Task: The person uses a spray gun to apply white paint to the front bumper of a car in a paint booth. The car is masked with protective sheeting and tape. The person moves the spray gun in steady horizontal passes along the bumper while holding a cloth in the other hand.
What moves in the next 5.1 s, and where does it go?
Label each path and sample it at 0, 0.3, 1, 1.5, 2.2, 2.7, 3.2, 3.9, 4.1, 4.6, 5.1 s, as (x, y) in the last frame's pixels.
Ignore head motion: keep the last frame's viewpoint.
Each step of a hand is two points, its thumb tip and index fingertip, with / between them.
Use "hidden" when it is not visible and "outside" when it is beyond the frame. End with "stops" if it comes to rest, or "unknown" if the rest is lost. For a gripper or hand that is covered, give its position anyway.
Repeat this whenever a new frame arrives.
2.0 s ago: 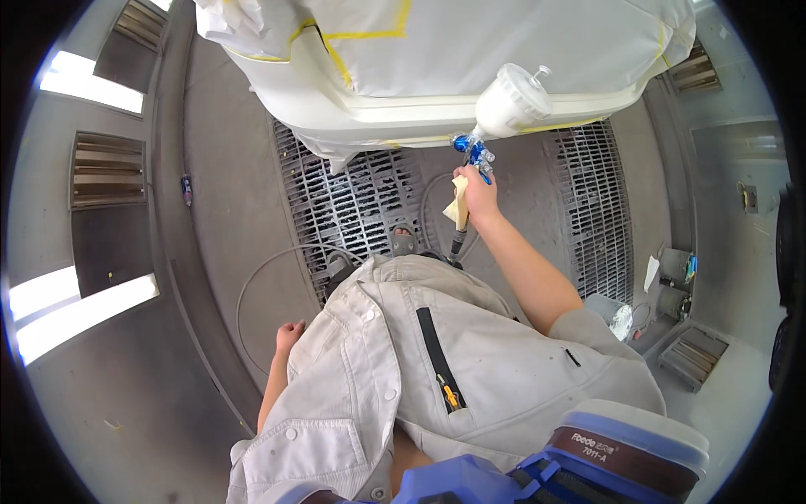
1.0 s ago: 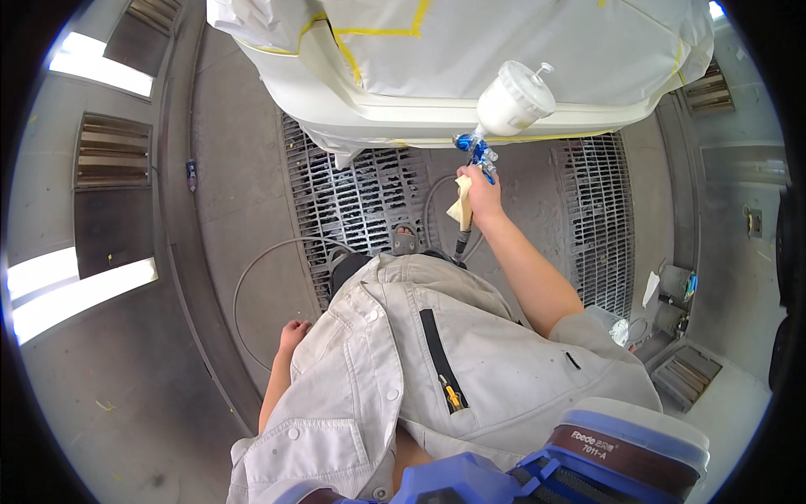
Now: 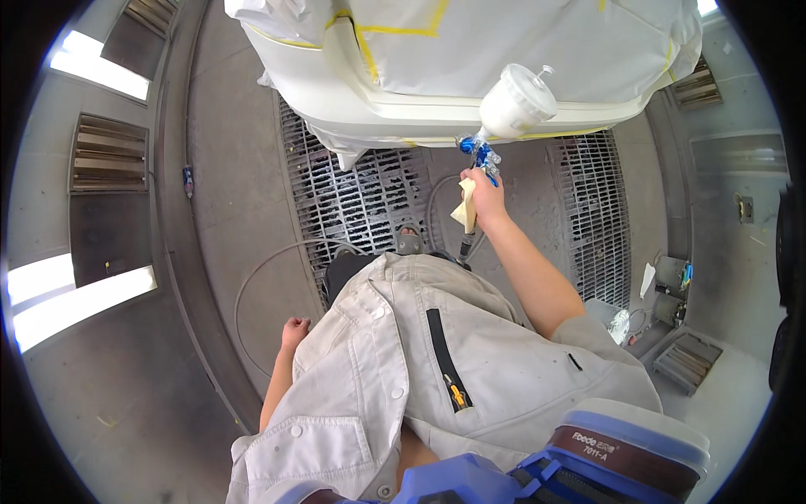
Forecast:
blue spray gun with white paint cup: (482, 142) (467, 151) (418, 162) (419, 168) (439, 154) (469, 125) (472, 121) (480, 135) stops
pale yellow cloth: (465, 205) (442, 215) (385, 227) (387, 233) (410, 224) (454, 197) (464, 194) (474, 206) stops
left hand: (306, 317)/(305, 326) (289, 318)/(290, 324) (261, 305)/(263, 310) (250, 309)/(250, 310) (265, 304)/(268, 306) (289, 296)/(290, 303) (311, 322)/(310, 325) (323, 320)/(321, 323) (321, 313)/(319, 317) (317, 310)/(316, 312) (317, 304)/(316, 306)
right hand: (468, 169)/(466, 174) (451, 177)/(448, 181) (395, 192)/(389, 197) (398, 196)/(393, 200) (418, 185)/(414, 190) (454, 161)/(453, 165) (462, 158)/(462, 158) (472, 167)/(468, 173) stops

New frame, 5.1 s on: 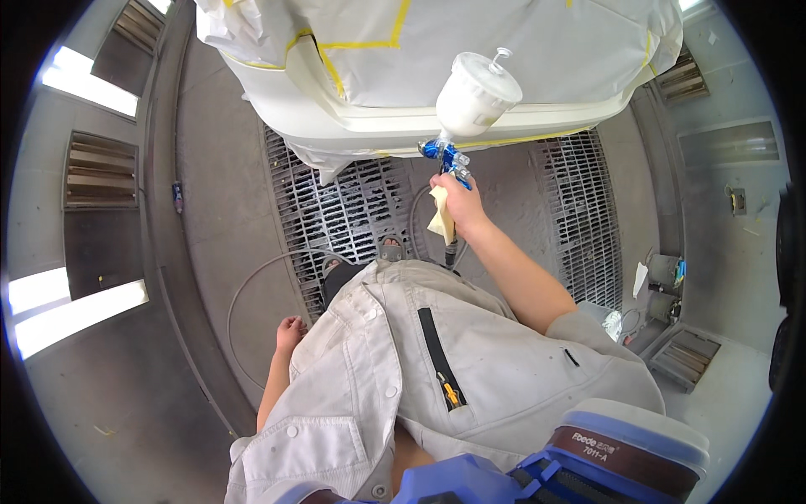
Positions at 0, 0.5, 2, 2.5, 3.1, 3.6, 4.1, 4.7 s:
blue spray gun with white paint cup: (446, 144) (443, 143) (401, 153) (387, 160) (374, 165) (392, 164) (401, 155) (424, 158)
pale yellow cloth: (441, 214) (438, 215) (385, 226) (366, 233) (354, 239) (373, 238) (387, 231) (416, 227)
left hand: (299, 316)/(299, 317) (302, 323)/(302, 326) (260, 303)/(262, 305) (253, 310)/(253, 312) (248, 310)/(249, 312) (249, 302)/(251, 305) (302, 228)/(305, 230) (418, 222)/(411, 216)
right hand: (438, 177)/(434, 182) (436, 177)/(431, 182) (386, 187)/(383, 191) (368, 195)/(367, 197) (359, 200)/(355, 205) (375, 197)/(372, 204) (390, 190)/(384, 196) (417, 187)/(413, 196)

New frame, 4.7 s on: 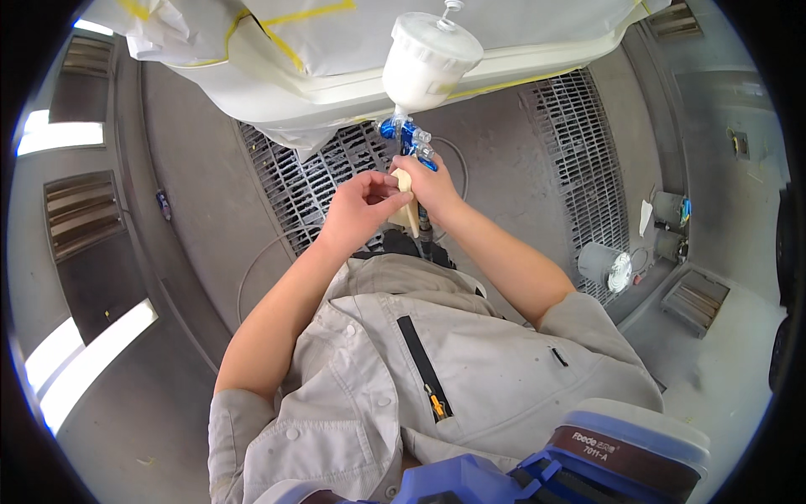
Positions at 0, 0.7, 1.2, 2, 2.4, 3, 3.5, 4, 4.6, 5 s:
blue spray gun with white paint cup: (403, 123) (414, 120) (420, 124) (407, 127) (414, 111) (385, 118) (375, 131) (363, 143) (351, 152) (350, 156)
pale yellow cloth: (404, 202) (417, 201) (422, 203) (408, 197) (354, 224) (385, 235) (371, 247) (348, 255) (316, 257) (309, 259)
left hand: (406, 197)/(398, 191) (333, 185)/(352, 181) (324, 182)/(335, 171) (409, 211)/(400, 204) (348, 202)/(357, 186) (399, 221)/(402, 221) (383, 229)/(389, 228) (362, 243)/(368, 239) (331, 242)/(338, 240) (324, 242)/(332, 243)
right hand: (400, 157)/(397, 166) (407, 157)/(405, 168) (412, 161)/(411, 172) (408, 151)/(401, 155) (435, 127)/(404, 152) (430, 125)/(381, 163) (409, 141)/(370, 172) (393, 160)/(353, 186) (378, 172)/(335, 188) (376, 177)/(334, 187)

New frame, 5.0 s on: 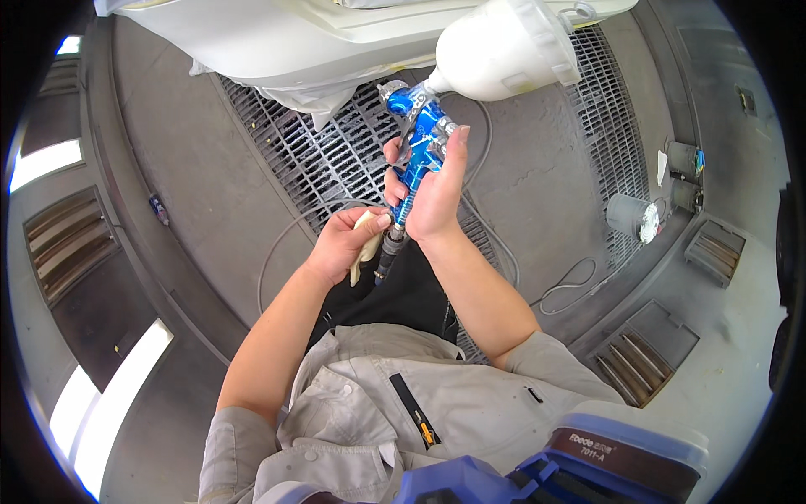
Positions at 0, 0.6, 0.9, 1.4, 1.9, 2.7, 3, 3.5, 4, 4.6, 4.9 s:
blue spray gun with white paint cup: (426, 101) (422, 105) (406, 107) (458, 94) (454, 31) (473, 27) (481, 40) (482, 58) (469, 69) (500, 87) (483, 86)
pale yellow cloth: (365, 243) (331, 261) (283, 312) (285, 353) (304, 343) (399, 256) (478, 203) (487, 216) (500, 170) (469, 179) (449, 174)
left hand: (384, 219)/(391, 219) (348, 239)/(349, 244) (295, 294)/(291, 303) (291, 335)/(289, 344) (312, 332)/(312, 340) (417, 244)/(415, 253) (496, 184)/(495, 171) (497, 187)/(502, 186) (491, 176)/(500, 139) (307, 255)/(309, 254) (280, 330)/(282, 334)
right hand: (469, 127)/(402, 144) (460, 131)/(405, 145) (455, 127)/(392, 159) (497, 117)/(436, 135) (501, 32)/(460, 63) (513, 35)/(479, 84) (530, 46)/(481, 93) (530, 63)/(484, 107) (524, 84)/(466, 115) (478, 140)/(461, 147) (458, 141)/(440, 147)

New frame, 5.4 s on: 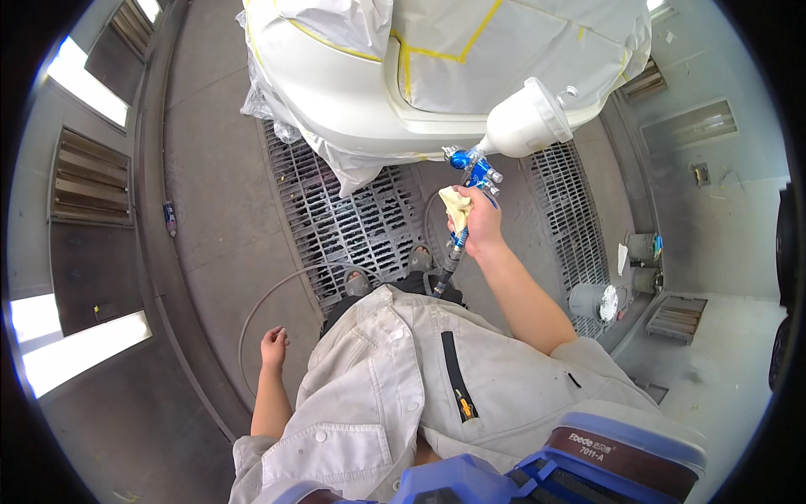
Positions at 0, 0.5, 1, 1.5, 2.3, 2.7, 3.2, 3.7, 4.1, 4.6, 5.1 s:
blue spray gun with white paint cup: (477, 156) (476, 158) (475, 153) (489, 142) (496, 145) (499, 143) (496, 144) (481, 149) (473, 160) (462, 164) (461, 159)
pale yellow cloth: (455, 208) (452, 210) (457, 206) (474, 191) (498, 200) (499, 197) (494, 196) (472, 204) (455, 211) (439, 215) (440, 211)
left hand: (283, 331)/(283, 331) (284, 335)/(284, 339) (282, 333)/(283, 334) (313, 332)/(312, 333) (357, 348)/(356, 348) (350, 340)/(351, 342) (337, 342)/(336, 343) (309, 337)/(309, 338) (295, 331)/(296, 335) (276, 322)/(277, 322) (278, 335)/(280, 335)
right hand: (463, 187)/(452, 189) (459, 190)/(449, 191) (461, 186)/(451, 187) (479, 174)/(471, 175) (499, 179)/(493, 179) (500, 178)/(495, 176) (495, 179)/(489, 177) (475, 185)/(469, 184) (460, 194)/(456, 192) (446, 199)/(441, 198) (447, 194)/(442, 194)

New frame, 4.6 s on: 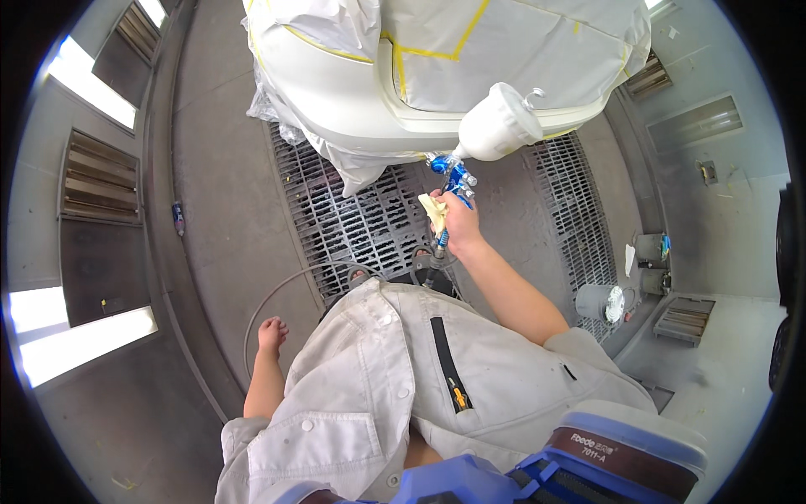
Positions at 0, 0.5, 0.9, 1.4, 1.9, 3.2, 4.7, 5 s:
blue spray gun with white paint cup: (455, 161) (454, 156) (456, 152) (468, 147) hidden (478, 141) (464, 153) (462, 153)
pale yellow cloth: (433, 212) (434, 208) (446, 205) (469, 199) hidden (478, 191) (445, 198) (445, 200)
left hand: (278, 318)/(279, 318) (280, 331)/(282, 331) (296, 323)/(297, 322) (321, 326)/(323, 330) (348, 336)/(348, 339) (345, 337)/(345, 340) (280, 313)/(284, 318) (289, 322)/(290, 326)
right hand: (440, 196)/(435, 195) (440, 191)/(436, 191) (450, 186)/(444, 186) (471, 179)/(466, 181) unknown

